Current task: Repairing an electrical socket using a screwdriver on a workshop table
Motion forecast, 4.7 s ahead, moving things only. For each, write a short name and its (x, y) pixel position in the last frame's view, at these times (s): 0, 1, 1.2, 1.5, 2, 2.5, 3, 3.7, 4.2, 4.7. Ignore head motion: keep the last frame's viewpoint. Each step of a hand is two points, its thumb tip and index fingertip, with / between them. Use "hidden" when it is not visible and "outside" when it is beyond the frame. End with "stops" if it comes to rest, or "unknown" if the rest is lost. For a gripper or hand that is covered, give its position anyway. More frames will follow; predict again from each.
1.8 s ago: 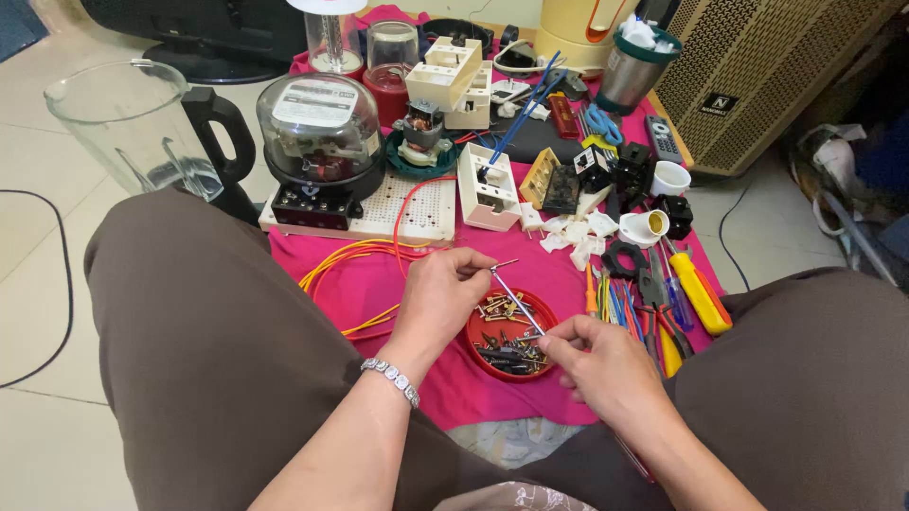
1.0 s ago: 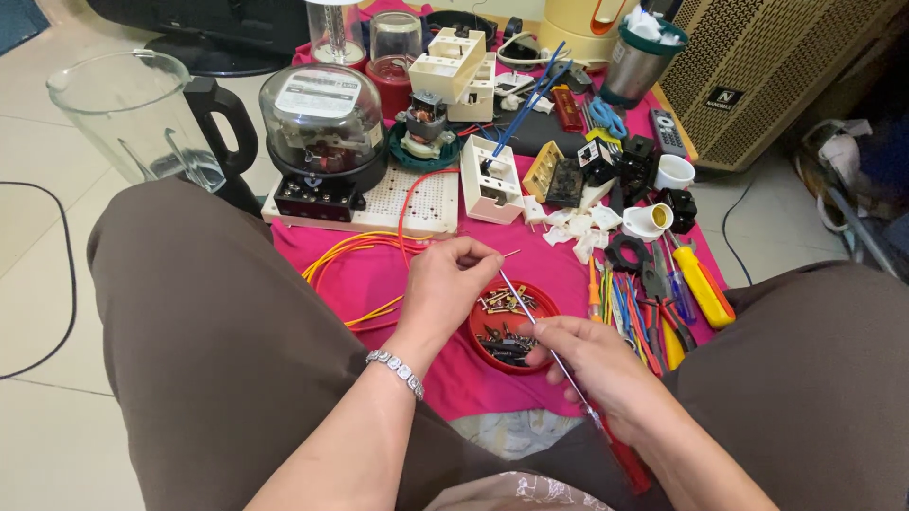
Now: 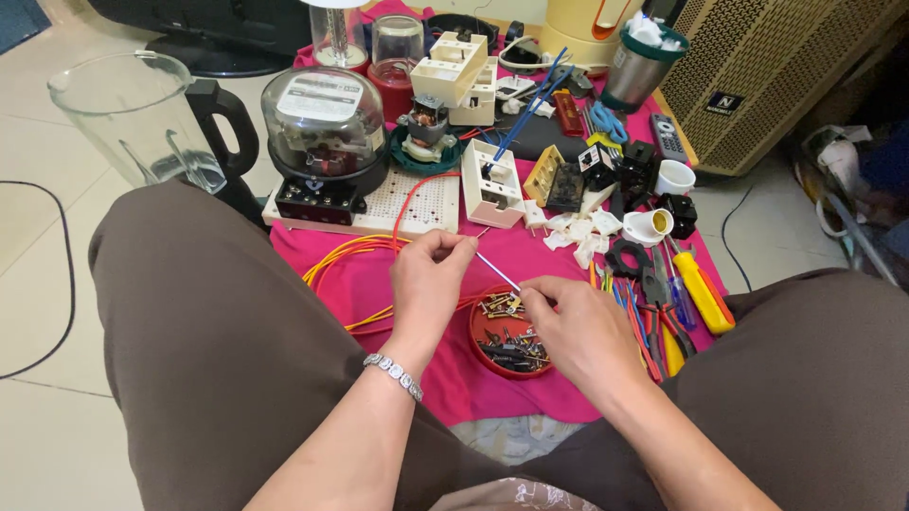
red-handled screwdriver: (568, 332) (568, 344) (563, 343) (558, 340) (551, 345) (551, 345) (549, 343) (545, 343) stops
left hand: (474, 245)/(473, 246) (462, 234)/(463, 228) (462, 234)/(461, 230) (466, 234)/(464, 232) (472, 236)/(472, 232) (474, 231)/(472, 225) stops
right hand: (529, 294)/(515, 295) (541, 322)/(535, 313) (535, 314)/(528, 307) (529, 309)/(520, 305) (527, 305)/(516, 305) (522, 310)/(521, 318) (514, 303)/(515, 306) (507, 304)/(516, 307) (511, 302)/(514, 313) (512, 302)/(511, 315)

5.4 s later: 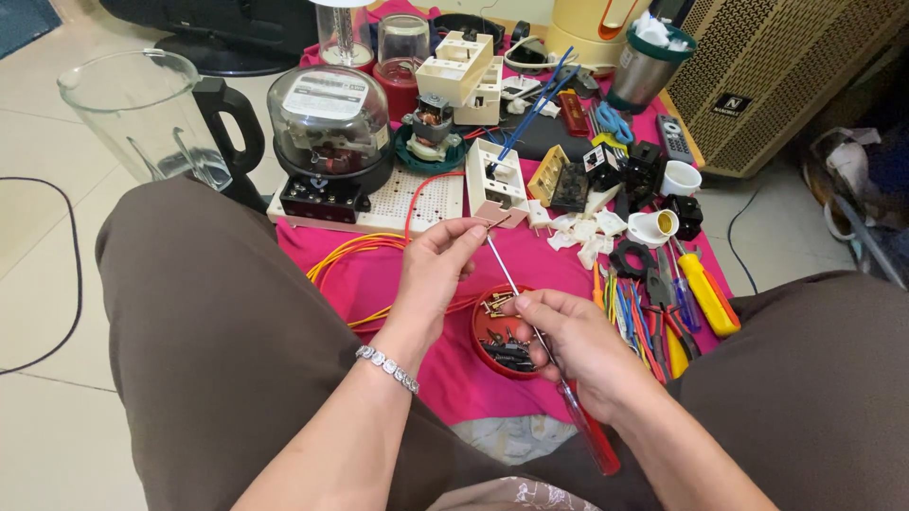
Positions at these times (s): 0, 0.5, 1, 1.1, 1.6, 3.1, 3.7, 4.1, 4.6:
red-handled screwdriver: (550, 353) (551, 358) (551, 356) (547, 357) (543, 346) (588, 293) (576, 251) (541, 248) (528, 234)
small metal plug pin: (497, 223) (501, 226) (499, 230) (497, 227) (485, 216) (498, 272) hidden hidden hidden
white socket box with blue wires: (496, 182) (496, 182) (496, 182) (496, 182) (496, 182) (496, 182) (496, 182) (496, 182) (458, 183)
left hand: (482, 233)/(485, 225) (485, 232)/(487, 226) (488, 231)/(486, 222) (484, 229)/(483, 224) (470, 220)/(467, 216) (496, 289)/(494, 279) (470, 298)/(459, 266) (474, 263)/(466, 253) (457, 186)/(448, 205)
right hand: (516, 303)/(504, 312) (523, 298)/(506, 307) (517, 298)/(501, 308) (514, 297)/(499, 306) (509, 280)/(490, 299) (543, 275)/(540, 274) (533, 232)/(540, 222) (497, 226)/(507, 216) (486, 229)/(504, 186)

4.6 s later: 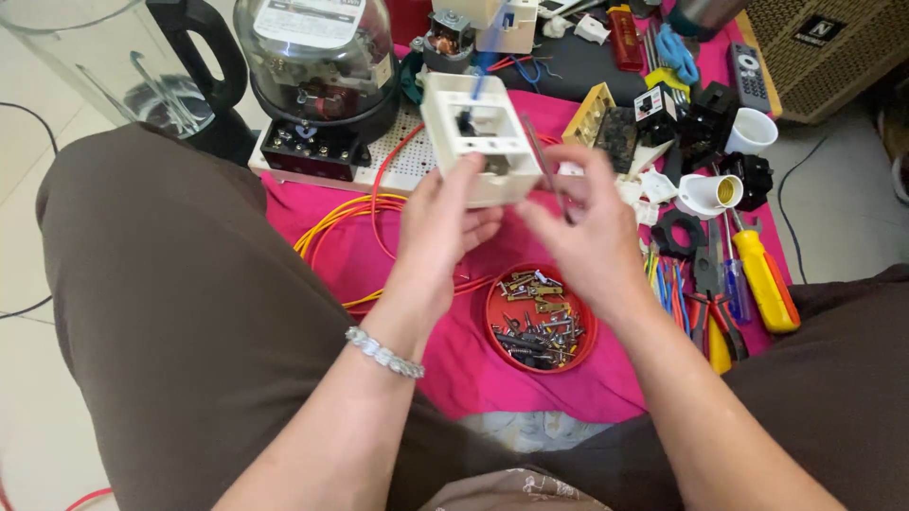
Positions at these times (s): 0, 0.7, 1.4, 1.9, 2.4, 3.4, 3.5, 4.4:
red-handled screwdriver: (565, 213) (574, 215) (601, 243) (591, 201) (631, 209) (585, 297) (585, 298) (602, 314)
white socket box with blue wires: (480, 138) (473, 123) (528, 148) stops
white two-pin plug: hidden (529, 189) (493, 237) (444, 192) (497, 219) hidden hidden hidden
left hand: (480, 152)/(466, 167) (444, 128)/(445, 163) (530, 179)/(507, 170) (476, 192)/(445, 164) (511, 221)/(501, 203) (578, 264)/(577, 235) (575, 264)/(573, 240) (477, 203)/(482, 180)
right hand: (513, 204)/(540, 148) (510, 205)/(540, 183) (548, 177)/(544, 203) (543, 168)/(557, 186) (594, 204)/(597, 184) (555, 234)/(530, 223) (554, 239)/(534, 227) (552, 253)/(533, 254)

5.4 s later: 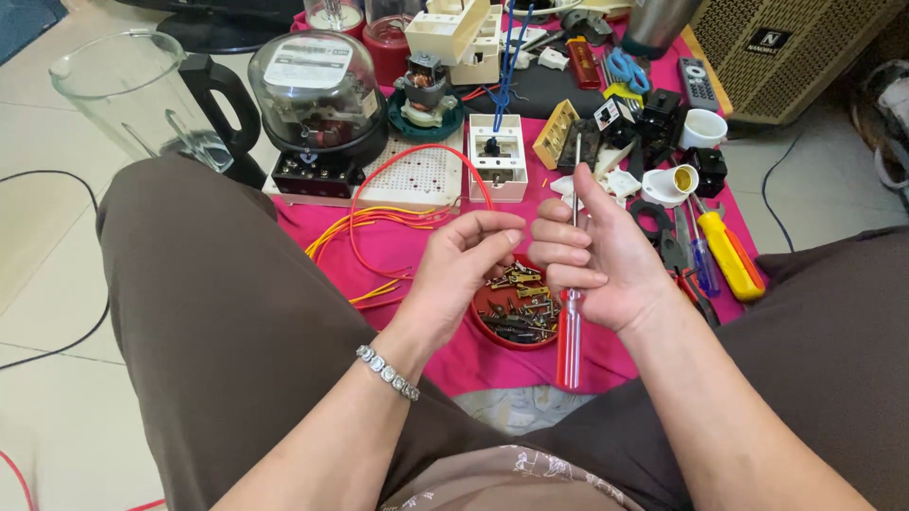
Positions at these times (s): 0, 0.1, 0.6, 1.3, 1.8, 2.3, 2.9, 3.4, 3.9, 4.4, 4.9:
red-handled screwdriver: (572, 261) (570, 261) (561, 264) (580, 284) (589, 244) (591, 255) (572, 255) (569, 270) (594, 266) (563, 301) (557, 296)
white two-pin plug: hidden hidden hidden (464, 254) (465, 251) (467, 222) (469, 215) (478, 208) (473, 191) (459, 185) (463, 182)
left hand: (518, 236)/(520, 221) (523, 238)/(526, 221) (548, 258)/(543, 231) (401, 194)/(419, 205) (470, 257)/(466, 238) (473, 230)/(463, 216) (452, 207)/(467, 213) (487, 221)/(469, 196) (483, 192)/(471, 202) (443, 188)/(457, 191) (450, 185)/(457, 186)
right hand: (581, 163)/(566, 213) (578, 165)/(560, 215) (568, 174)/(532, 219) (551, 227)/(534, 244) (572, 231)/(564, 212) (574, 230)/(569, 221) (558, 254)/(542, 227) (545, 279)/(540, 243) (595, 293)/(572, 247) (557, 326)/(545, 272) (550, 315)/(538, 270)

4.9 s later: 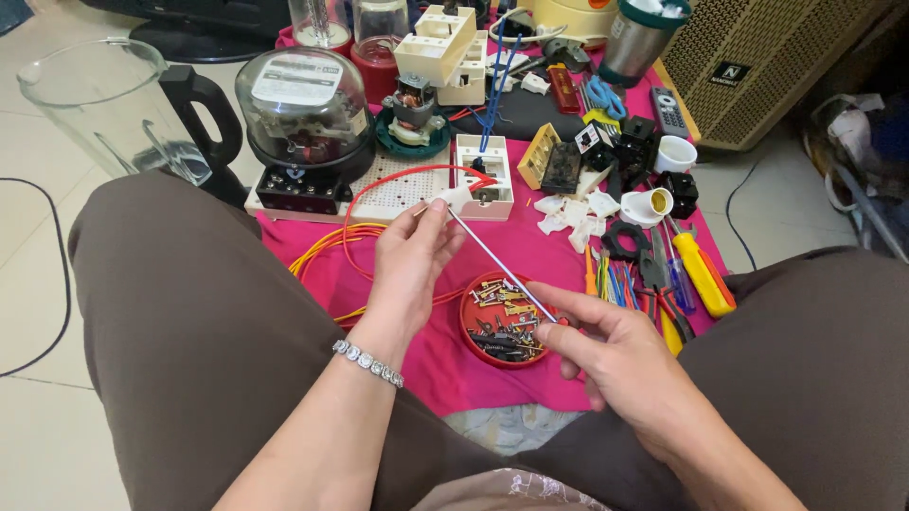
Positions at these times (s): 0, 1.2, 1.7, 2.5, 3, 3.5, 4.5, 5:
left hand: (440, 203)/(446, 204) (441, 196)/(442, 183) (456, 209)/(451, 193) (451, 206)/(452, 192) (454, 211)/(452, 204) (453, 205)/(455, 204) (457, 207)/(452, 213) (457, 207)/(452, 201)
right hand: (539, 333)/(527, 288) (542, 321)/(513, 285) (556, 340)/(536, 286) (536, 328)/(510, 299) (545, 331)/(526, 283) (557, 327)/(524, 289) (550, 338)/(534, 281) (546, 342)/(535, 308)

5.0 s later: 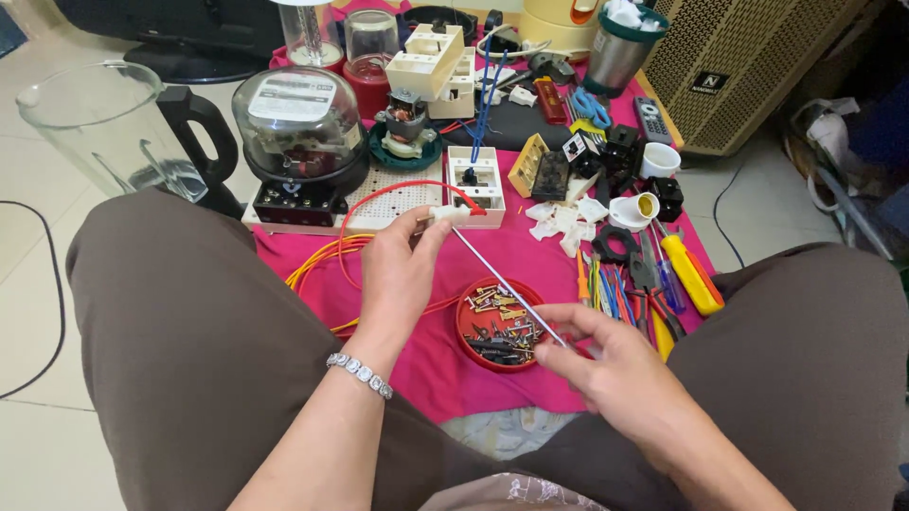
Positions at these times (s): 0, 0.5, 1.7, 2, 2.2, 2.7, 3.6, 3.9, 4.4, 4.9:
red-handled screwdriver: (548, 329) (541, 335) (552, 341) (551, 344) (557, 342) (559, 344) (559, 338) (562, 343) (561, 339) (563, 335)
white two-pin plug: (450, 216) (458, 226) (460, 230) (462, 233) (465, 233) stops
left hand: (447, 221)/(443, 216) (460, 232)/(450, 226) (461, 238)/(451, 227) (462, 240)/(450, 229) (466, 241)/(452, 229) (465, 242)/(455, 226) (467, 244)/(457, 228) (473, 247)/(463, 231) stops
right hand: (538, 350)/(526, 317) (548, 328)/(516, 347) (521, 321)/(522, 322) (520, 319)/(520, 319) (531, 302)/(515, 315) (529, 307)/(519, 305) (524, 311)/(519, 292) (530, 308)/(520, 302) (533, 307)/(519, 296) (525, 314)/(517, 290)

